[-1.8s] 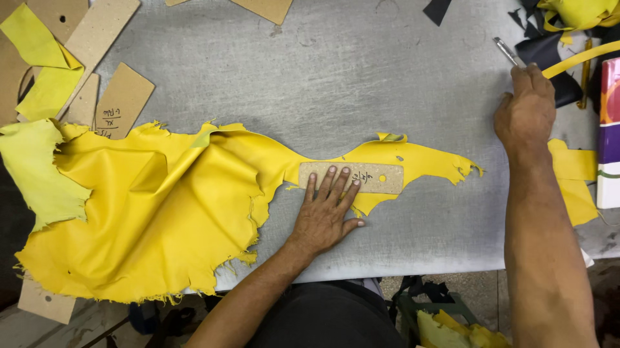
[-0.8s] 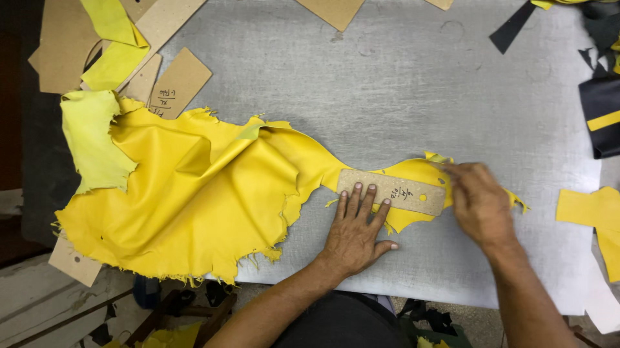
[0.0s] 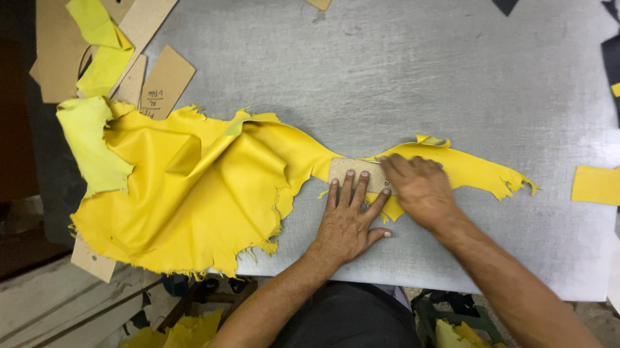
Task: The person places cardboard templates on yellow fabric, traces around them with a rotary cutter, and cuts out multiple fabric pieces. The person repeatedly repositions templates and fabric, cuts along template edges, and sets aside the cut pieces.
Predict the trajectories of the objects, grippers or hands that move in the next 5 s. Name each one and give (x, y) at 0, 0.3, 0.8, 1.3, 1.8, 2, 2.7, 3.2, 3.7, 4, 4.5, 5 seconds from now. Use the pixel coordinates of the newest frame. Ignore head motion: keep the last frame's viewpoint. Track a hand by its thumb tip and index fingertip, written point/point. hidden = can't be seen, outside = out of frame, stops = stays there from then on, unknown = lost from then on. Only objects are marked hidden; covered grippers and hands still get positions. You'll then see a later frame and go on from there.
small cardboard strip template: (373, 178) (373, 178) (373, 178) (373, 178) (373, 178) (373, 178) (373, 178) (416, 225) (548, 198) outside stops
metal cutting knife: (380, 161) (479, 189) (450, 196) (409, 228) (331, 192) (337, 210) (483, 209) (490, 184) (526, 337) (490, 334) (436, 279) (344, 257)
cut yellow leather strip: hidden hidden hidden hidden hidden hidden hidden (435, 218) (556, 164) outside hidden hidden
ragged yellow leather scrap with holes: hidden hidden hidden hidden hidden hidden (482, 175) (425, 175) (503, 314) (464, 328) (419, 280) (331, 251)
small triangular yellow leather scrap: hidden hidden hidden hidden hidden hidden (396, 208) (396, 208) (396, 208) (396, 208) (411, 276) (333, 247)
left hand: (392, 236)/(385, 194) (393, 234)/(389, 189) (395, 230)/(394, 187) (393, 180)/(400, 181) (408, 181)/(402, 175) (410, 180)/(403, 171) (378, 174)/(405, 174) (389, 203)/(387, 200) (543, 180)/(544, 174) (494, 143)/(504, 117) (417, 294)/(417, 256) (321, 260)/(318, 261)
right hand: (403, 182)/(390, 156) (488, 204)/(487, 187) (449, 200)/(456, 187) (411, 237)/(422, 223) (341, 200)/(344, 186) (353, 227)/(349, 211) (498, 219)/(478, 200) (490, 184)/(494, 181) (499, 339)/(504, 345) (465, 332)/(471, 338) (427, 277)/(428, 274) (347, 254)/(342, 247)

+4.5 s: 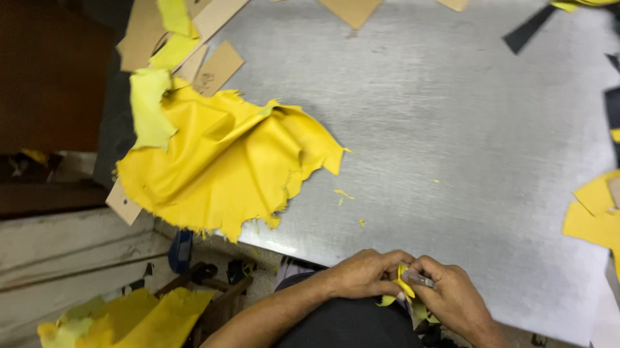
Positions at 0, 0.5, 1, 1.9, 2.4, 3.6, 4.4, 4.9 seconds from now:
large yellow leather hide: (223, 159) (223, 159) (223, 159) (227, 158) (236, 151) (402, 191) (412, 209) (348, 209)
metal cutting knife: (418, 279) (344, 243) (277, 207) (354, 259) (338, 106) (508, 262) (541, 257) (540, 274)
ragged yellow leather scrap with holes: (405, 284) (329, 242) (284, 234) hidden hidden hidden hidden hidden
small triangular yellow leather scrap: (399, 282) (331, 241) (298, 235) hidden hidden hidden hidden hidden
left hand: (399, 294)/(406, 260) (317, 245)/(315, 247) (255, 229)/(258, 221) (254, 218)/(255, 210) (217, 191)/(224, 185) (289, 114)/(257, 90) (171, 213)/(159, 197) (109, 111)/(112, 108)
right hand: (413, 284)/(416, 283) (342, 249)/(340, 242) (296, 222)/(286, 219) (360, 268)/(364, 264) (339, 116)/(356, 114) (496, 263)/(514, 261) (507, 251)/(539, 250) (511, 261)/(532, 274)

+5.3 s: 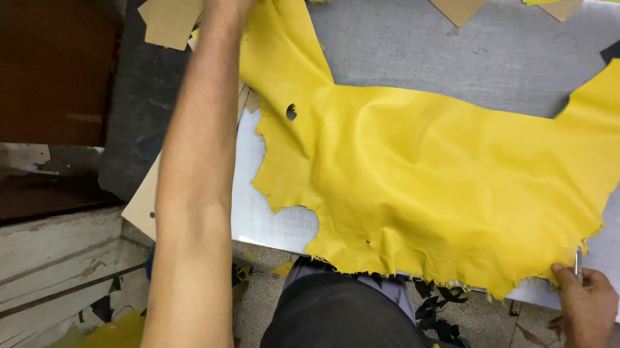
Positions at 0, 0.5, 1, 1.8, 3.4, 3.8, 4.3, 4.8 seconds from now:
large yellow leather hide: (421, 179) (427, 185) (404, 185) (397, 190) (411, 181) stops
metal cutting knife: (579, 265) (575, 267) (555, 281) outside stops
right hand: (555, 266)/(567, 274) (554, 259)/(568, 272) (540, 271)/(551, 277) (437, 254)/(431, 218) (546, 138)/(590, 111) (416, 215)/(434, 176) (425, 208)/(440, 176) (330, 292)/(313, 249)

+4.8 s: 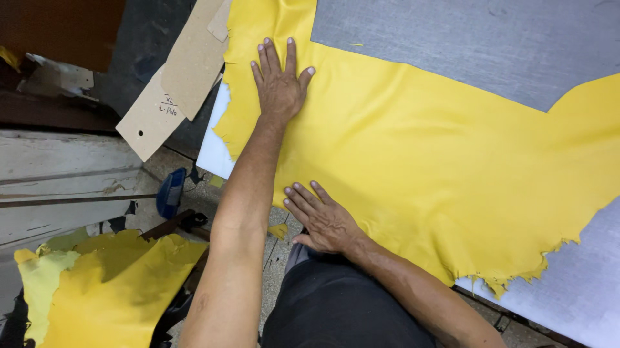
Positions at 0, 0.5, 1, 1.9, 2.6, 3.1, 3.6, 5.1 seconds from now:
left hand: (317, 65)/(290, 31) (317, 69)/(288, 39) (472, 299)/(508, 270) (298, 75)/(286, 33) (298, 45)/(269, 9) (292, 49)/(270, 8) (282, 44)/(271, 16) (287, 16)/(287, 3)
right hand: (292, 243)/(286, 201) (522, 184)/(575, 164) (525, 190)/(567, 169) (539, 118)/(579, 92) (527, 117)/(589, 97) (463, 126)/(505, 101) unknown

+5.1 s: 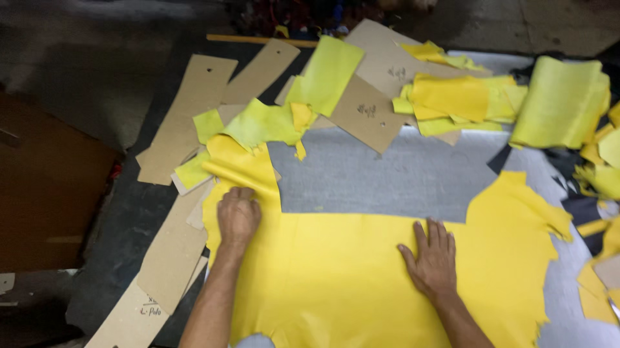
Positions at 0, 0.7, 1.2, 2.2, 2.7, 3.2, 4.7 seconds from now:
lime-yellow rectangular leather piece: (327, 75) (366, 86) (358, 94) (297, 41) (222, 96) (224, 103) (224, 103)
medium rectangular cardboard template: (288, 92) (288, 92) (288, 92) (321, 32) (258, 76) stops
large cardboard panel template: (392, 68) (392, 68) (392, 68) (392, 68) (392, 68) (390, 67) (252, 192)
left hand: (255, 201)/(254, 192) (366, 121)/(348, 93) (344, 127)/(340, 115) (289, 73)/(300, 48) (262, 114)/(254, 104) (329, 69)/(323, 66) (120, 267)/(127, 252)
right hand: (398, 247)/(418, 223) (413, 249)/(426, 233) (410, 250)/(428, 235) (406, 262)/(426, 244) (408, 266)/(427, 246) (404, 270)/(424, 251) (389, 303)/(396, 278)

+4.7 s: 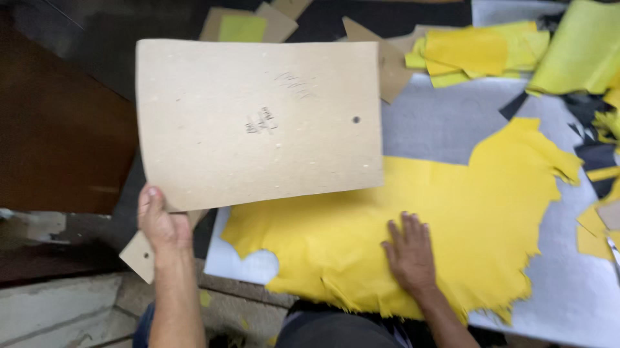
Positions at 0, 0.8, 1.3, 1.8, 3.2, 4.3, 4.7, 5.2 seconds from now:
large yellow leather hide: (387, 237) (387, 237) (387, 237) (387, 237) (387, 237) (390, 240) (380, 271) (372, 287)
large cardboard panel template: (260, 122) (172, 174) hidden hidden (392, 223) (390, 220) (375, 186) (369, 199)
left hand: (149, 186)/(153, 174) (103, 275)/(97, 252) unknown
right hand: (387, 242)/(395, 221) (448, 337)/(449, 327) (471, 340)/(472, 330) (490, 347)/(489, 336) (469, 307)/(477, 295) (559, 156)/(566, 152) (559, 210)/(572, 208) (520, 287)/(529, 295)

